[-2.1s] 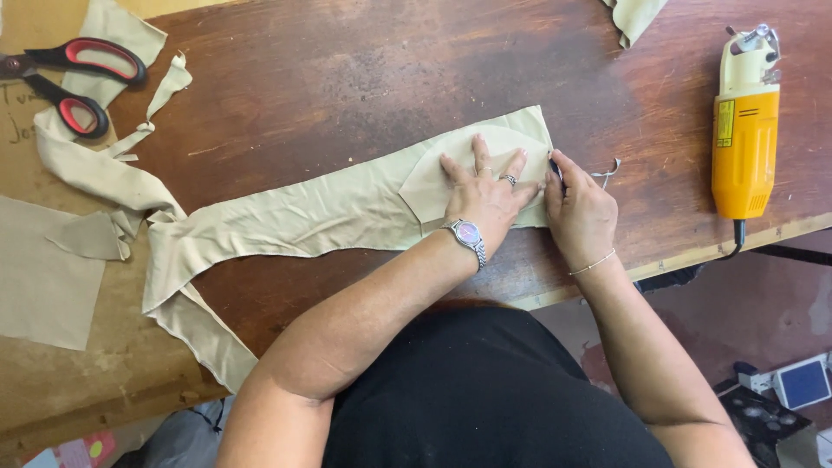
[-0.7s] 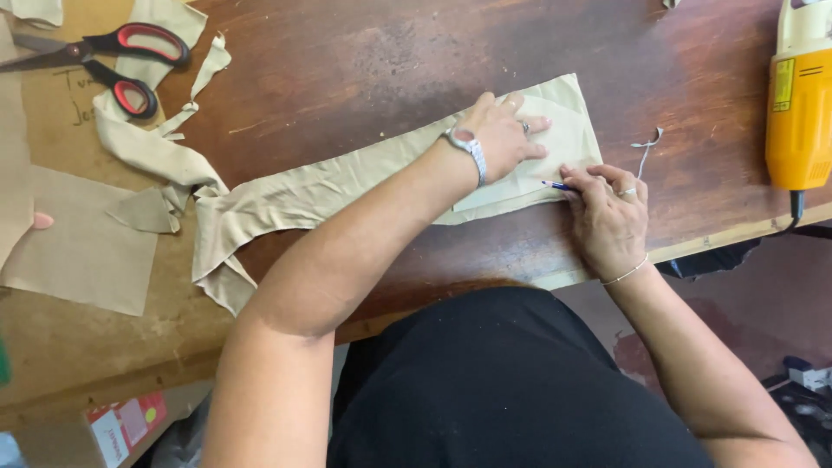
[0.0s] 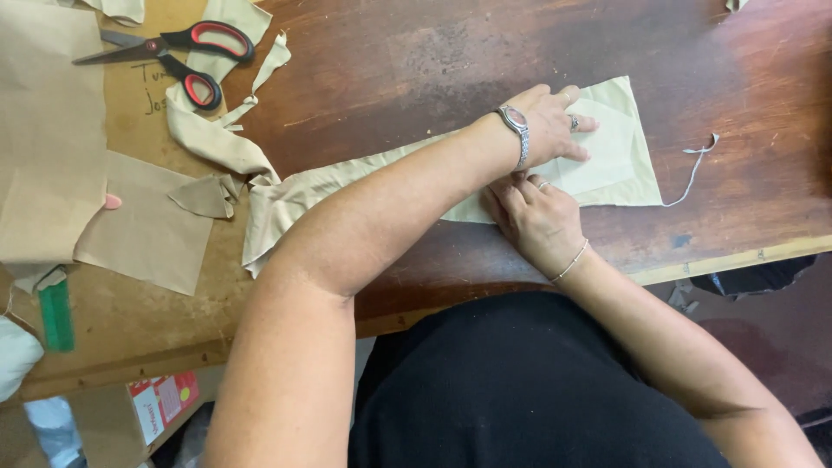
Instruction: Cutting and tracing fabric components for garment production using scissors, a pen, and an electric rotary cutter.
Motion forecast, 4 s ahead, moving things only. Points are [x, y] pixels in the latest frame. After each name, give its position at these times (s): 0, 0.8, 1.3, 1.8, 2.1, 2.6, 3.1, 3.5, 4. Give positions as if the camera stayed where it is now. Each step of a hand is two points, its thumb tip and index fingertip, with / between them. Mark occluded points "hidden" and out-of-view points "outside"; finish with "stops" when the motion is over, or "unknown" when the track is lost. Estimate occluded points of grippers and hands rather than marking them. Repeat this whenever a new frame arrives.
short blue pencil: [565, 199] [500, 211] [517, 212] [551, 202] [618, 186] [551, 205] [535, 204] [618, 188] [730, 103]
left hand: [528, 172]/[584, 164] [517, 178]/[583, 165] [518, 184]/[583, 165] [517, 185]/[581, 165] [515, 182]/[583, 165] [519, 173]/[579, 165] [523, 168]/[577, 165] [511, 178]/[582, 161] [548, 167]/[575, 156]
right hand: [488, 189]/[493, 181] [502, 221]/[498, 204] [533, 212]/[525, 204] [583, 200]/[563, 191] [643, 181]/[633, 179] [580, 202]/[571, 197] [561, 203]/[546, 194] [642, 185]/[634, 181] [746, 113]/[744, 96]

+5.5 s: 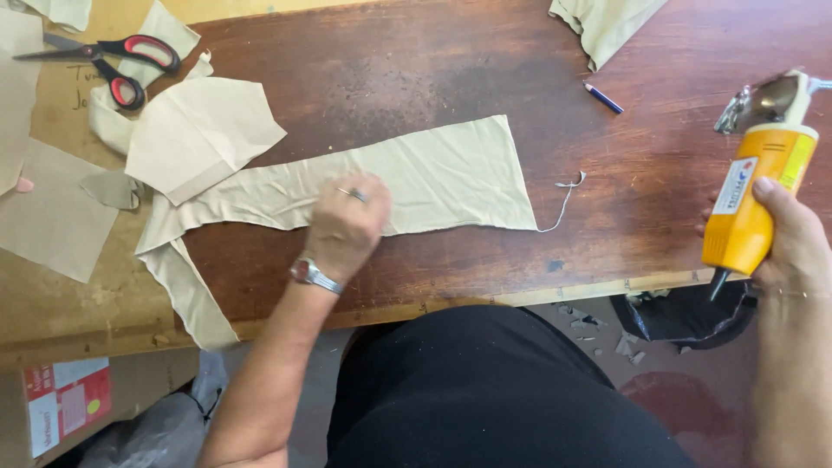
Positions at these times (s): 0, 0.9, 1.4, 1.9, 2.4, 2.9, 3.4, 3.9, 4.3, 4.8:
yellow electric rotary cutter: [761, 175] [579, 307] [577, 277] [562, 251] [541, 224] [540, 166] [566, 248] [549, 275] [539, 235] [527, 210]
long beige fabric remnant: [296, 192] [329, 190] [321, 202] [321, 202] [321, 202] [321, 202] [325, 206] [283, 174] [295, 182] [294, 183]
left hand: [373, 184]/[373, 188] [462, 192]/[461, 192] [473, 218]/[477, 160] [472, 217]/[475, 157] [472, 216]/[474, 154] [470, 215]/[472, 156] [298, 207]/[281, 177] [295, 182]/[297, 171] [443, 232]/[440, 187] [441, 232]/[446, 187]
right hand: [753, 186]/[732, 179] [566, 353]/[575, 337] [569, 324]/[581, 310] [556, 295]/[567, 282] [532, 266]/[544, 254] [541, 207]/[543, 197] [588, 284]/[559, 262] [561, 327]/[555, 305] [555, 280]/[569, 261] [545, 255]/[559, 237]

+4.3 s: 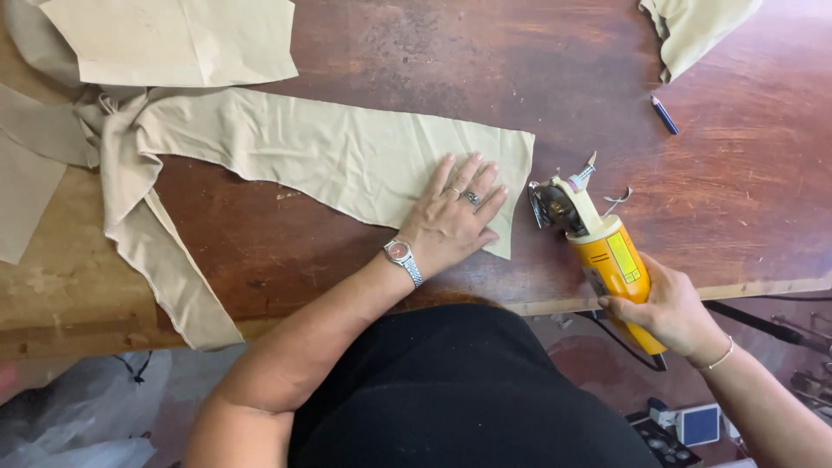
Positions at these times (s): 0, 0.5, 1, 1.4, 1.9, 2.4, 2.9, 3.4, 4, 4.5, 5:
yellow electric rotary cutter: [606, 257] [604, 233] [602, 226] [601, 211] [596, 192] [602, 211] [599, 201] [592, 191] [581, 172] [565, 152] [633, 186]
left hand: [496, 236]/[506, 189] [495, 236]/[509, 189] [495, 236]/[508, 191] [493, 235]/[504, 191] [493, 235]/[504, 192] [493, 235]/[504, 191] [495, 235]/[503, 192] [494, 234]/[503, 193] [492, 234]/[501, 193] [491, 233]/[502, 192] [474, 244]/[448, 253]
right hand: [606, 300]/[614, 279] [604, 276]/[612, 256] [600, 267]/[616, 250] [600, 253]/[615, 235] [598, 239]/[614, 216] [606, 254]/[617, 232] [601, 245]/[611, 223] [596, 235]/[608, 212] [585, 218]/[599, 194] [573, 196]/[583, 168] [636, 242]/[626, 212]

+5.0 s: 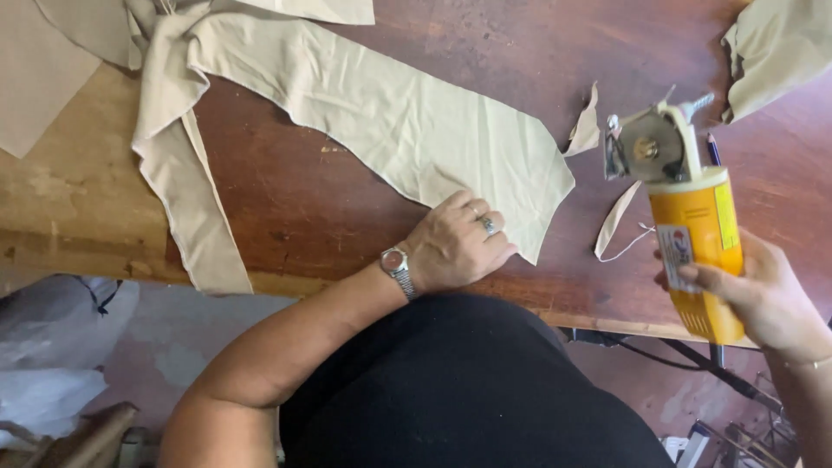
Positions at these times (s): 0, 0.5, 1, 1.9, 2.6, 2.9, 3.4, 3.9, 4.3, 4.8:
yellow electric rotary cutter: [689, 218] [668, 272] [646, 245] [586, 228] [475, 190] [456, 180] [594, 264] [616, 361] [580, 367] [511, 346]
long beige fabric remnant: [358, 94] [427, 143] [461, 159] [425, 189] [357, 202] [357, 202] [357, 202] [348, 95] [363, 145] [351, 137]
long narrow fabric offcut: hidden hidden hidden hidden [491, 189] [487, 208] [102, 270] [124, 163] stops
left hand: [524, 242]/[494, 246] [540, 264]/[535, 277] [526, 277]/[538, 280] [529, 280]/[534, 284] [543, 273]/[543, 270] [529, 302]/[538, 303] [189, 251]/[197, 247] [506, 247]/[548, 204] [520, 239]/[558, 176] [410, 192]/[415, 196]
right hand: [682, 274]/[672, 243] [684, 318]/[688, 287] [666, 292]/[660, 257] [602, 272]/[600, 233] [500, 236]/[495, 196] [473, 240]/[482, 195] [619, 313]/[612, 281] [612, 412]/[612, 377] [571, 414]/[567, 383] [493, 392]/[501, 367]

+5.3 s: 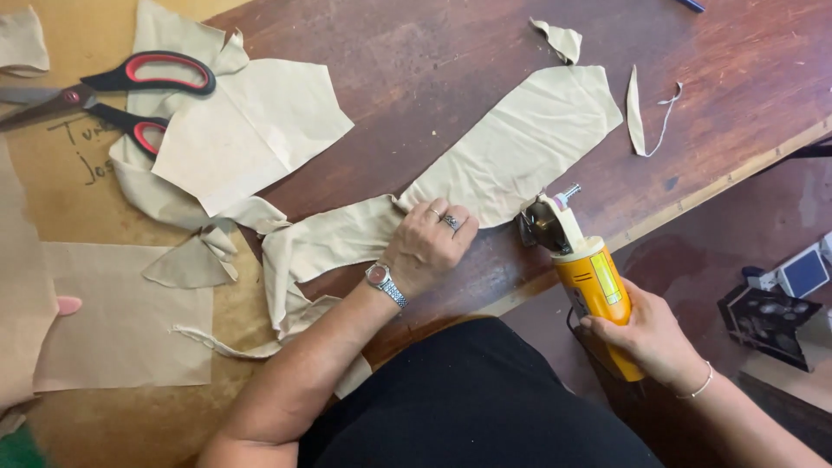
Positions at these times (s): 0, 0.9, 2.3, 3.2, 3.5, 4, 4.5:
yellow electric rotary cutter: [589, 279] [586, 241] [694, 221] [612, 322] [601, 317] [596, 294] [586, 269]
long beige fabric remnant: [370, 227] [368, 226] [329, 201] stops
beige fabric sleeve piece: hidden hidden [563, 120] [563, 149] [555, 147] [551, 141] [547, 134]
left hand: [457, 212]/[461, 228] [441, 210]/[456, 221] [523, 172]/[537, 146] [514, 217]/[515, 220] [499, 210]/[506, 222] [495, 203]/[501, 219] [487, 204]/[495, 223]
right hand: [585, 324]/[590, 295] [587, 287]/[590, 259] [694, 270]/[658, 234] [615, 363]/[606, 336] [598, 362]/[601, 327] [592, 336]/[593, 307] [581, 313]/[587, 286]

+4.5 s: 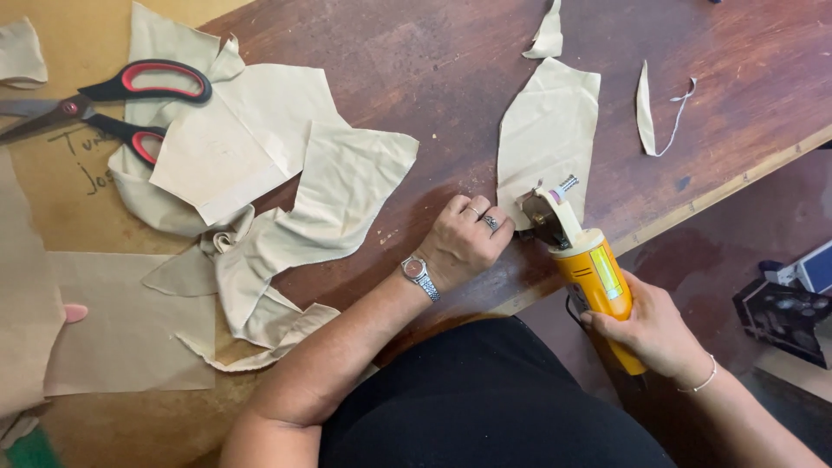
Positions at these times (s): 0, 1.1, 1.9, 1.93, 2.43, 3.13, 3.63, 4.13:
yellow electric rotary cutter: [590, 273] [573, 218] outside outside [808, 6] [792, 44] stops
beige fabric sleeve piece: [549, 137] [536, 124] [559, 136] [561, 141] [554, 175] [539, 166] [534, 145] [492, 50]
small pointed fabric scrap: hidden [462, 195] [411, 165] [411, 165] [411, 165] [411, 165] [411, 165] hidden
left hand: [487, 208]/[495, 228] [458, 205]/[463, 202] [585, 226]/[581, 151] [575, 234]/[580, 160] [534, 237]/[532, 234] [512, 204]/[506, 211] [487, 153]/[480, 165] [459, 113]/[469, 133]
right hand: [585, 317]/[592, 289] [559, 265]/[557, 243] [801, 134]/[817, 114] [802, 124]/[824, 102] [779, 66]/outside [620, 171]/[622, 143] [595, 116]/[596, 110] [581, 48]/[561, 57]

